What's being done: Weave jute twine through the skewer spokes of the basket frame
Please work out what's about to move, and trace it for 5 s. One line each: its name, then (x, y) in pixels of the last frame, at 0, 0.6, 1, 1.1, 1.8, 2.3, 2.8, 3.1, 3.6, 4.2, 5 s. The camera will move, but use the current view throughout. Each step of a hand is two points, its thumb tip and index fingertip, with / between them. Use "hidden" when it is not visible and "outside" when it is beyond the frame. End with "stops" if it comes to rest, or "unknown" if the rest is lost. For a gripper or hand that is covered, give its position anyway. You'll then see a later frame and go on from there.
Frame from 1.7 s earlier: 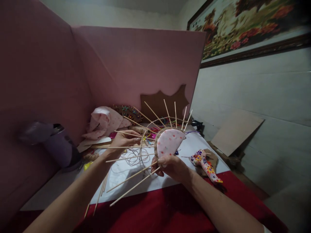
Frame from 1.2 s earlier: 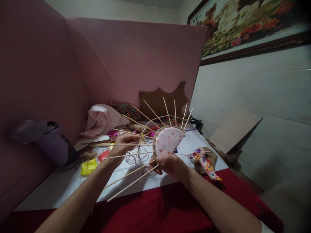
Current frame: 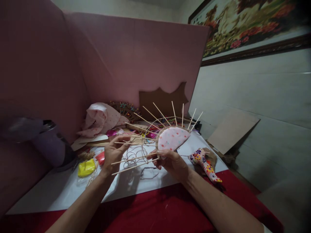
half-round pink basket frame with skewer spokes: (168, 140) (164, 142) (165, 141) (165, 142) (165, 141) (165, 141) (164, 142) (164, 141) (162, 143) stops
jute twine: (151, 126) (147, 127) (148, 126) (148, 127) (148, 127) (148, 126) (147, 126) (147, 125) (144, 127) (142, 128) (139, 132)
left hand: (132, 141)/(130, 138) (138, 146)/(140, 145) (139, 148)/(139, 150) (139, 152)/(140, 148) (144, 158)/(146, 149) (139, 148)/(138, 154) (138, 147)/(139, 146) (135, 145)/(135, 147) (137, 144)/(136, 147) (132, 138)/(130, 140) (125, 131)/(121, 133)
right hand: (159, 153)/(150, 156) (158, 157)/(149, 162) (158, 157)/(149, 162) (159, 156)/(149, 161) (159, 156)/(150, 161) (158, 157)/(149, 163) (158, 159)/(149, 165) (158, 160)/(148, 166) (157, 163)/(148, 170) (158, 163)/(148, 172) (156, 165)/(147, 174)

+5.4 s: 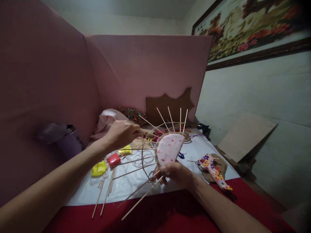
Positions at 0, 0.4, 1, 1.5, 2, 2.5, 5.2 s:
half-round pink basket frame with skewer spokes: (166, 148) (166, 148) (166, 151) (164, 152) (163, 152) (161, 153) (162, 157)
jute twine: (146, 136) (146, 136) (144, 139) (142, 140) (141, 141) (139, 143) (137, 148)
left hand: (141, 134)/(139, 135) (133, 132)/(134, 133) (138, 137)/(135, 140) (139, 137)/(136, 138) (133, 133)/(131, 134) (132, 132)/(129, 134) unknown
right hand: (162, 169)/(154, 177) (165, 170)/(157, 180) (169, 177)/(160, 183) (169, 182)/(159, 184) (168, 181)/(158, 185) (163, 180)/(158, 187) (173, 189)/(158, 179)

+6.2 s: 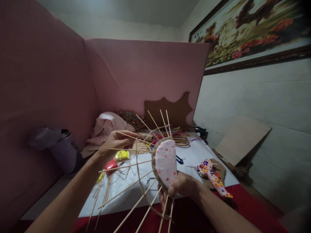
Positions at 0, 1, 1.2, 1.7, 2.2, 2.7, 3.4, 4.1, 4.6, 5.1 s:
half-round pink basket frame with skewer spokes: (162, 161) (160, 164) (160, 164) (166, 152) (169, 144) (147, 143) (129, 155) (123, 162) (120, 159) (119, 158)
jute twine: (137, 151) (135, 155) (135, 155) (147, 136) (163, 122) (146, 121) (145, 126) (136, 133) (130, 132) (129, 132)
left hand: (136, 139)/(139, 136) (140, 145)/(141, 143) (140, 144)/(140, 143) (142, 161)/(144, 152) (148, 159)/(151, 153) (122, 154)/(125, 146) (133, 154)/(132, 148) (128, 160)/(126, 154) (127, 158)/(124, 152) (125, 157)/(124, 151)
right hand: (171, 193)/(161, 193) (169, 199)/(157, 193) (169, 198)/(157, 198) (161, 172)/(154, 180) (152, 155)/(147, 160) (162, 148)/(158, 153) (181, 142)/(175, 133) (163, 161)/(161, 163) (177, 167)/(174, 166) (185, 167)/(183, 169)

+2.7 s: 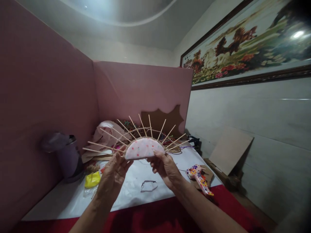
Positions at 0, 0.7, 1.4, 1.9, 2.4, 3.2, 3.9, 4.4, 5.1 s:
half-round pink basket frame with skewer spokes: (143, 146) (128, 156) (123, 163) (121, 160) (120, 159) (120, 159) (120, 159) (120, 159) (118, 158)
jute twine: (143, 128) (142, 132) (135, 138) (130, 138) (128, 137) (128, 136) (127, 136) stops
left hand: (123, 154)/(126, 148) (132, 155)/(131, 150) (127, 161)/(125, 156) (126, 160)/(124, 154) (125, 159)/(123, 154) (126, 159)/(124, 153) (126, 159)/(124, 154) (125, 159)/(123, 154) (125, 158)/(121, 154)
right hand: (156, 149)/(152, 154) (170, 145)/(166, 138) (156, 160)/(155, 163) (167, 165)/(165, 165) (173, 165)/(172, 167) (168, 175)/(165, 176) (158, 181)/(154, 180) (160, 182)/(156, 180) (173, 181)/(169, 180)

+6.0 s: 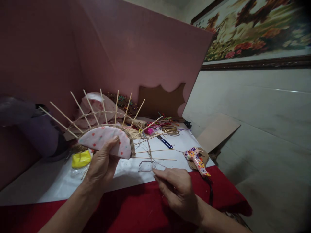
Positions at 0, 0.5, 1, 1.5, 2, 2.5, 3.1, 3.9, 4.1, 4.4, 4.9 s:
half-round pink basket frame with skewer spokes: (108, 138) (108, 138) (111, 137) (126, 136) (137, 139) (126, 133) (127, 139) (123, 139) (123, 139) (124, 140) (126, 142)
jute twine: (116, 112) (115, 112) (118, 110) (134, 111) (149, 117) (135, 109) (135, 115) (132, 114) (132, 114) (132, 115) (134, 117)
left hand: (119, 139)/(113, 135) (117, 139)/(112, 134) (119, 138)/(115, 132) (130, 135)/(127, 129) (140, 139)/(139, 131) (132, 131)/(128, 127) (133, 137)/(130, 134) (131, 139)/(125, 135) (131, 139)/(126, 135) (131, 139)/(125, 135) (158, 158)/(157, 150)
right hand: (159, 180)/(152, 175) (161, 180)/(156, 174) (156, 169)/(152, 168) (162, 161)/(159, 159) (165, 163)/(161, 160) (170, 164)/(165, 163) (164, 169)/(160, 170) (163, 161)/(162, 162) (164, 161)/(164, 163) (165, 162)/(164, 162) (166, 164)/(165, 164)

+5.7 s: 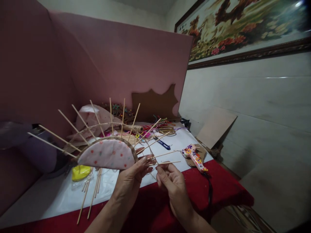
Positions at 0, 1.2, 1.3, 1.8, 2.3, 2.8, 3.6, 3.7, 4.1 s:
left hand: (147, 159)/(147, 155) (145, 157)/(145, 153) (145, 157)/(145, 153) (144, 157)/(144, 152) (145, 157)/(141, 148) (146, 159)/(144, 151) (145, 157)/(142, 147) stops
right hand: (159, 167)/(157, 168) (166, 166)/(165, 171) (166, 168)/(166, 172) (175, 166)/(176, 170) (181, 160)/(180, 154) (158, 168)/(155, 158) (156, 170)/(151, 157) (156, 171)/(151, 158) (189, 155)/(195, 147)

